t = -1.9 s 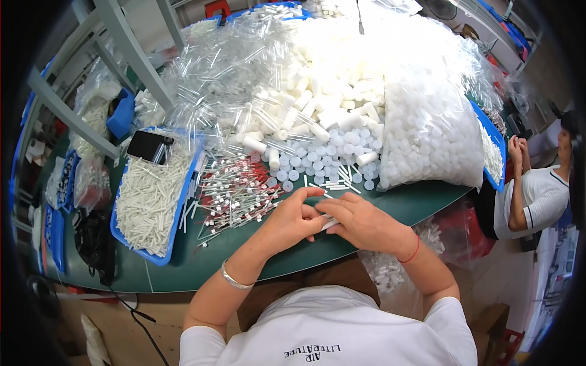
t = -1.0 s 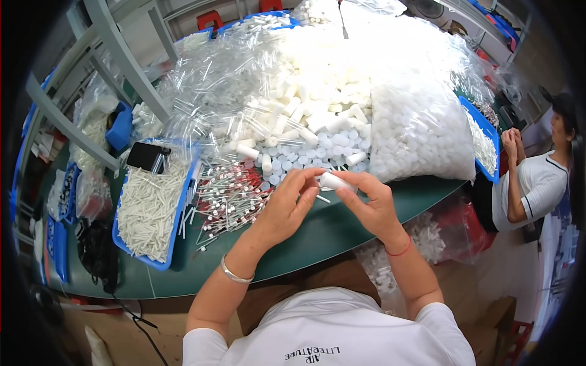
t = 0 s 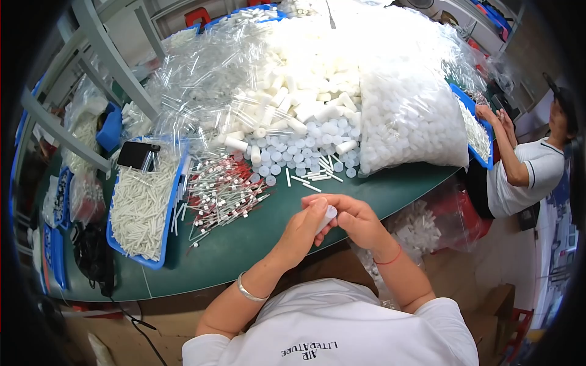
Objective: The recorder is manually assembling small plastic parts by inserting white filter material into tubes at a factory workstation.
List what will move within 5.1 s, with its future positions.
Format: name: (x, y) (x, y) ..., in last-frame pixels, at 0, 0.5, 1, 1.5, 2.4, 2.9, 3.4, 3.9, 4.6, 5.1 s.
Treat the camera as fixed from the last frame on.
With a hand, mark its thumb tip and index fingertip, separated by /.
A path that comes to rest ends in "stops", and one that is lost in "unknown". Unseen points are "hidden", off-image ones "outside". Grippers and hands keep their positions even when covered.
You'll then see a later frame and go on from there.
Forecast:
white filter cylinder: (328, 215) (325, 231) (328, 233) (342, 240) hidden hidden hidden hidden hidden hidden
clear plastic tube: (327, 216) (325, 231) (328, 233) (342, 237) hidden hidden hidden hidden hidden hidden
thin wired pin: hidden hidden hidden hidden hidden hidden (285, 142) (297, 150) (316, 163) (316, 169)
left hand: (321, 199)/(331, 219) (322, 207)/(329, 232) (325, 212)/(332, 232) (338, 210)/(351, 231) (241, 238)/(234, 223) (238, 238)/(236, 230) (271, 198)/(271, 192) (278, 177)/(278, 164) (275, 180)/(280, 163) (278, 182)/(281, 166)
right hand: (337, 216)/(315, 207) (331, 214)/(308, 204) (338, 214)/(313, 202) (341, 256)/(347, 219) (340, 236)/(335, 228) (231, 201)/(222, 198) (287, 139)/(281, 136) (310, 138)/(303, 134) (313, 167)/(313, 159) (311, 175)/(312, 165)

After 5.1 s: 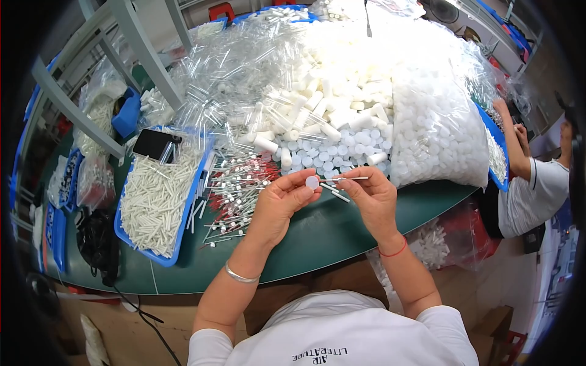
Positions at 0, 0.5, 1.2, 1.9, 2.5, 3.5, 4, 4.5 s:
thin wired pin: (349, 178) (341, 190) (393, 178) (359, 200) (356, 207) hidden hidden hidden
translucent round cap: (312, 182) (322, 193) (376, 178) (369, 194) (362, 207) (365, 194) hidden hidden
thin white sleeve: hidden hidden hidden (352, 199) (347, 208) (352, 188) (338, 169) (338, 203)
white filter cylinder: (287, 158) (287, 158) (287, 158) (287, 158) (287, 158) (309, 170) (323, 177) (325, 205)
left hand: (309, 189)/(312, 171) (320, 197)/(322, 187) (345, 207)/(344, 199) (348, 201)/(349, 196) (345, 208)/(346, 200) (293, 158)/(282, 155) (319, 184)/(320, 167) (323, 197)/(331, 191)
right hand: (344, 184)/(345, 174) (335, 195)/(335, 189) (383, 176)/(382, 175) (365, 205)/(366, 199) (358, 213)/(358, 199) (362, 197)/(360, 188) (344, 180)/(344, 173) (347, 202)/(347, 194)

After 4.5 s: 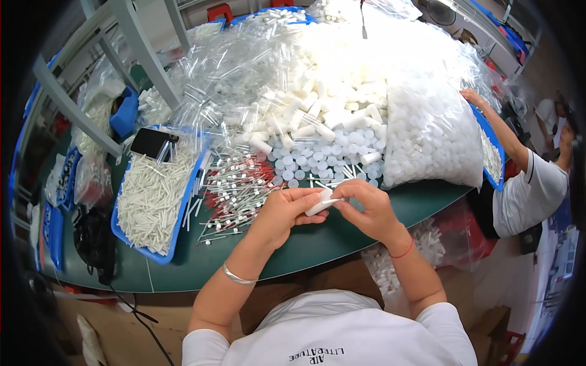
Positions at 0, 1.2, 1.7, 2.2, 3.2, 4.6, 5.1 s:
white filter cylinder: (319, 203) (359, 171) (338, 211) (347, 217) (340, 240) hidden hidden
clear plastic tube: hidden hidden (331, 210) (347, 217) (339, 240) hidden hidden
left hand: (318, 195)/(325, 190) (322, 165)/(326, 147) (344, 213)/(336, 203) (337, 205)/(344, 223) (339, 214)/(345, 238) (295, 247)/(294, 238) (263, 209)/(263, 198)
right hand: (341, 200)/(340, 192) (361, 185)/(362, 169) (349, 215)/(344, 202) (346, 224)/(341, 208) (350, 225)/(337, 202) (298, 216)/(288, 211) (296, 216)/(290, 210)

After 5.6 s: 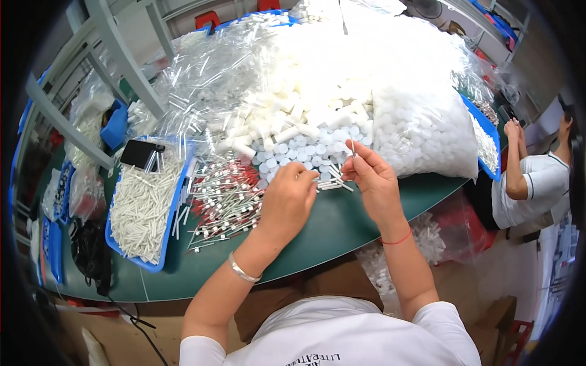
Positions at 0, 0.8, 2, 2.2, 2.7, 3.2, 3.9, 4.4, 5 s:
thin wired pin: (353, 151) (352, 195) (358, 190) (359, 189) (344, 179) (344, 187) (341, 193) (335, 193) (390, 168)
thin white sleeve: hidden (343, 193) (344, 199) (375, 183) (367, 179) (366, 192) (357, 192) (350, 190) (403, 160)
translucent round cap: hidden hidden hidden hidden (324, 180) (321, 181) (331, 195) (328, 194) (382, 172)
left hand: (311, 186)/(313, 177) (337, 199)/(341, 190) (319, 186)/(324, 173) (316, 175)/(320, 166) (315, 180)/(320, 170) (311, 180)/(319, 173) (326, 194)/(329, 188) (326, 196)/(326, 188) (332, 205)/(331, 200)
right hand: (358, 158)/(348, 150) (361, 200)/(358, 192) (356, 205)/(354, 197) (361, 192)/(363, 184) (351, 183)/(351, 174) (349, 194)/(352, 185) (344, 199)/(346, 191) (336, 195)/(334, 193) (391, 167)/(385, 165)

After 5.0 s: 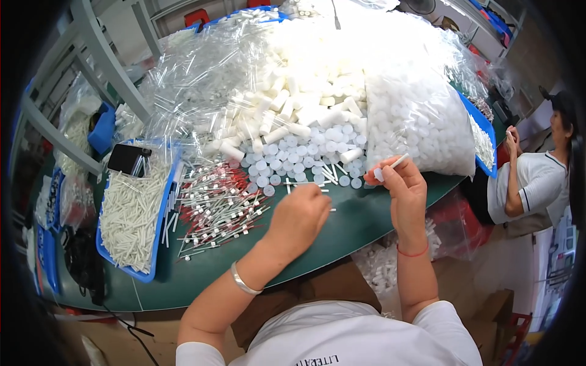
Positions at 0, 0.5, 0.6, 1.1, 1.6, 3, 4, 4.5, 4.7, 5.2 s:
thin white sleeve: (399, 161) (362, 166) (354, 167) (315, 172) (319, 179) hidden hidden hidden hidden hidden
translucent round cap: (378, 174) (361, 177) (360, 177) hidden hidden hidden hidden hidden hidden hidden
white filter cylinder: (300, 131) (297, 146) (297, 149) (293, 167) (307, 185) (331, 184) (315, 211) (322, 207) (321, 211) (319, 223)
clear plastic tube: hidden hidden hidden hidden hidden hidden (310, 212) (323, 206) (322, 211) (320, 223)
left hand: (326, 208)/(324, 203) (305, 140)/(305, 134) (300, 136)/(303, 127) (286, 163)/(284, 161) (303, 191)/(309, 181) (287, 134)/(278, 124) (325, 213)/(317, 206) (311, 190)/(324, 213) (316, 195)/(324, 221) (317, 200)/(322, 230)
right hand: (387, 168)/(381, 166) (367, 171)/(359, 166) (367, 170)/(359, 165) (318, 182)/(317, 173) (321, 186)/(320, 178) (334, 194)/(337, 178) (326, 218)/(318, 204) (321, 213)/(318, 196) (320, 213)/(299, 197) (328, 208)/(301, 195)

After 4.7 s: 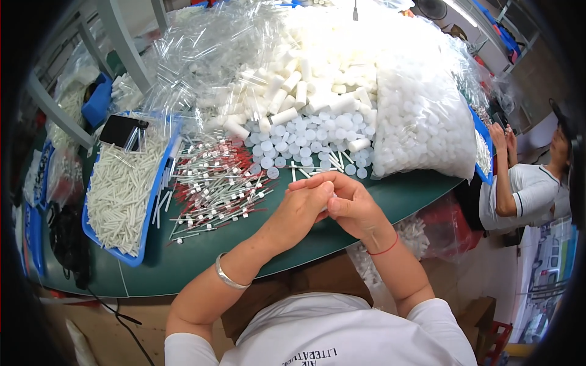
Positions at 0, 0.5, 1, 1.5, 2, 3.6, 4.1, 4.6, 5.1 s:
white filter cylinder: (329, 197) (326, 210) (337, 229) (385, 276) hidden hidden hidden hidden hidden
clear plastic tube: (329, 197) (326, 210) (338, 227) (385, 276) hidden hidden hidden hidden hidden
thin wired pin: hidden hidden hidden hidden hidden (329, 162) (317, 175) (318, 171) (318, 180)
left hand: (326, 180)/(330, 209) (325, 185)/(327, 217) (334, 191)/(349, 223) (322, 231)/(328, 222) (315, 231)/(314, 223) (310, 178)/(313, 175) (312, 180)/(314, 178) (311, 176)/(312, 175) (311, 184)/(311, 181)
right hand: (331, 198)/(307, 182) (338, 195)/(309, 179) (334, 247)/(343, 205) (383, 284)/(389, 265) (335, 186)/(334, 178) (343, 155)/(338, 153) (325, 172)/(322, 166) (325, 166)/(322, 165) (323, 179)/(323, 178)

